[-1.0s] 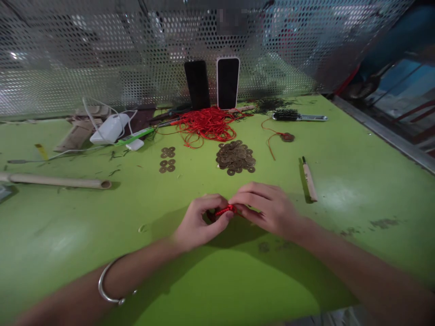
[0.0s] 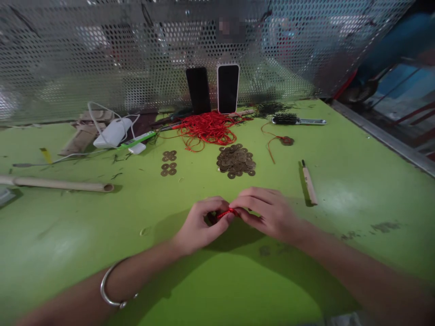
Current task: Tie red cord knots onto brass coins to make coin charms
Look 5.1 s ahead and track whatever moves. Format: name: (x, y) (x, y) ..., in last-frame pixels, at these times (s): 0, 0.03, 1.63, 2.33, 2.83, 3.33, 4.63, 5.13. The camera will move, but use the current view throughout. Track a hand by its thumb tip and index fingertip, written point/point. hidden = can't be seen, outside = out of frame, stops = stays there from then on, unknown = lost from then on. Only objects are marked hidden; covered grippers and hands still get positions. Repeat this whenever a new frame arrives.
left hand: (234, 215)/(232, 222) (234, 215)/(232, 222) (230, 219)/(223, 216) (222, 220)/(220, 215) (224, 219)/(223, 212) (224, 216)/(224, 214) (228, 213)/(225, 219) (229, 213)/(226, 217)
right hand: (237, 212)/(233, 209) (237, 212)/(233, 209) (305, 190)/(364, 114) unknown

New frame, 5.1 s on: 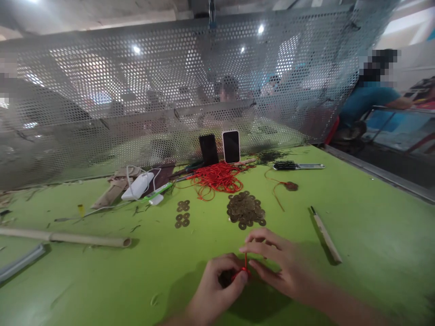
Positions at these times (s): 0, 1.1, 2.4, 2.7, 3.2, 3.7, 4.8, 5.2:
red cord charm with brass coins: (241, 272) (242, 274) (236, 251) (228, 244) (228, 245) (229, 246) (243, 269) (238, 266)
left hand: (247, 273)/(245, 278) (248, 275)/(247, 287) (237, 251)/(242, 261) (229, 243)/(234, 252) (227, 242)/(233, 253) (231, 244)/(235, 254) (249, 272)/(257, 278) (246, 267)/(248, 275)
right hand: (254, 261)/(242, 254) (253, 264)/(248, 265) (254, 268)/(259, 282) (259, 270)/(268, 284) (261, 273)/(269, 286) (262, 275)/(267, 288) (247, 269)/(248, 273) (246, 271)/(255, 277)

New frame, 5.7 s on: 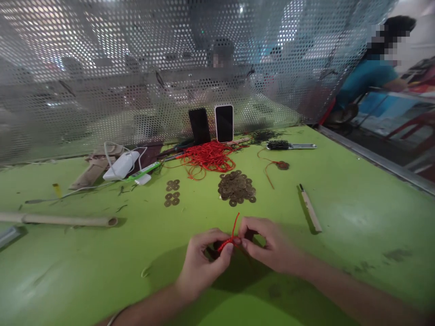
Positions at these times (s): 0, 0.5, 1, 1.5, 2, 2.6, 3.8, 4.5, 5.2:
red cord charm with brass coins: (226, 243) (228, 238) (235, 247) (236, 235) (234, 241) (234, 242) (229, 237) (230, 238) (231, 241)
left hand: (235, 243)/(237, 246) (231, 240)/(233, 237) (232, 249)/(241, 245) (228, 240)/(238, 236) (238, 246)/(236, 244) (241, 246)/(239, 252) (230, 241)/(229, 233) (233, 243)/(235, 234) (235, 245)/(233, 232)
right hand: (243, 243)/(245, 247) (238, 231)/(241, 242) (240, 239)/(250, 251) (243, 229)/(244, 237) (242, 236)/(243, 243) (241, 241)/(241, 246) (244, 225)/(245, 233) (243, 227)/(245, 235) (242, 234)/(243, 240)

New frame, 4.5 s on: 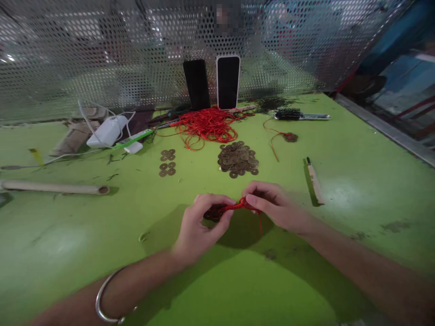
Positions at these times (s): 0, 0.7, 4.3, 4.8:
red cord charm with brass coins: (228, 208) (228, 210) (225, 218) (255, 215)
right hand: (242, 197)/(244, 205) (240, 204)/(241, 210) (240, 220)/(240, 224) (243, 214)/(243, 219)

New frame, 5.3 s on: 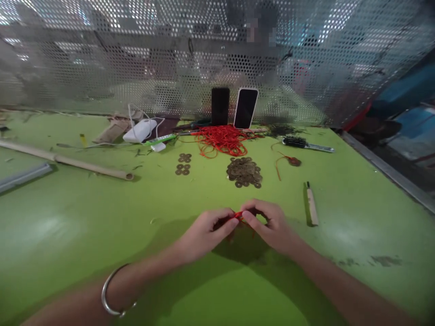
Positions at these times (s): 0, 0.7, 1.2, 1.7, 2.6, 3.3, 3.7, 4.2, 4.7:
red cord charm with brass coins: (235, 216) (229, 210) (232, 218) (230, 222) (227, 222) (228, 222) (230, 225) (222, 210) (219, 201)
left hand: (239, 219)/(235, 231) (232, 213)/(237, 218) (232, 225)/(238, 227) (231, 226)/(238, 225) (228, 227)/(238, 230) (230, 226)/(238, 229) (232, 231)/(239, 235) (228, 214)/(235, 215) (223, 204)/(229, 204)
right hand: (243, 210)/(239, 217) (232, 230)/(234, 239) (240, 228)/(240, 239) (240, 228)/(240, 238) (238, 229)/(229, 225) (238, 221)/(234, 217) (239, 217)/(236, 217) (236, 220)/(242, 232) (242, 228)/(254, 239)

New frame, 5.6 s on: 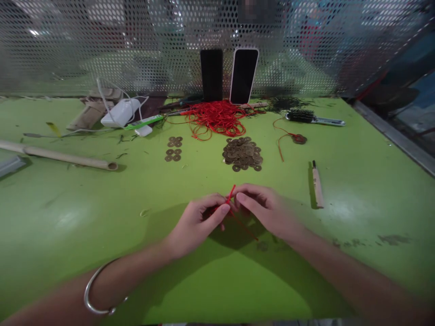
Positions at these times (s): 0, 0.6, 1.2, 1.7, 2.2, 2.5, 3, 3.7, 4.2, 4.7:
red cord charm with brass coins: (226, 202) (222, 203) (216, 188) (224, 206) (224, 204) (224, 208) (226, 206) (219, 202) (215, 198) (214, 198)
left hand: (231, 207)/(236, 213) (230, 206)/(236, 209) (221, 192)/(227, 195) (235, 216)/(240, 212) (231, 207)/(230, 202) (234, 212)/(236, 210) (234, 211)/(234, 209) (229, 204)/(227, 206) (225, 199)/(223, 200) (227, 198)/(225, 201)
right hand: (233, 199)/(227, 202) (231, 202)/(232, 211) (234, 199)/(240, 217) (232, 205)/(234, 210) (239, 201)/(237, 203) (232, 205)/(227, 198) (236, 199)/(235, 200) (252, 181)/(253, 184) (233, 203)/(234, 211) (233, 213)/(237, 214)

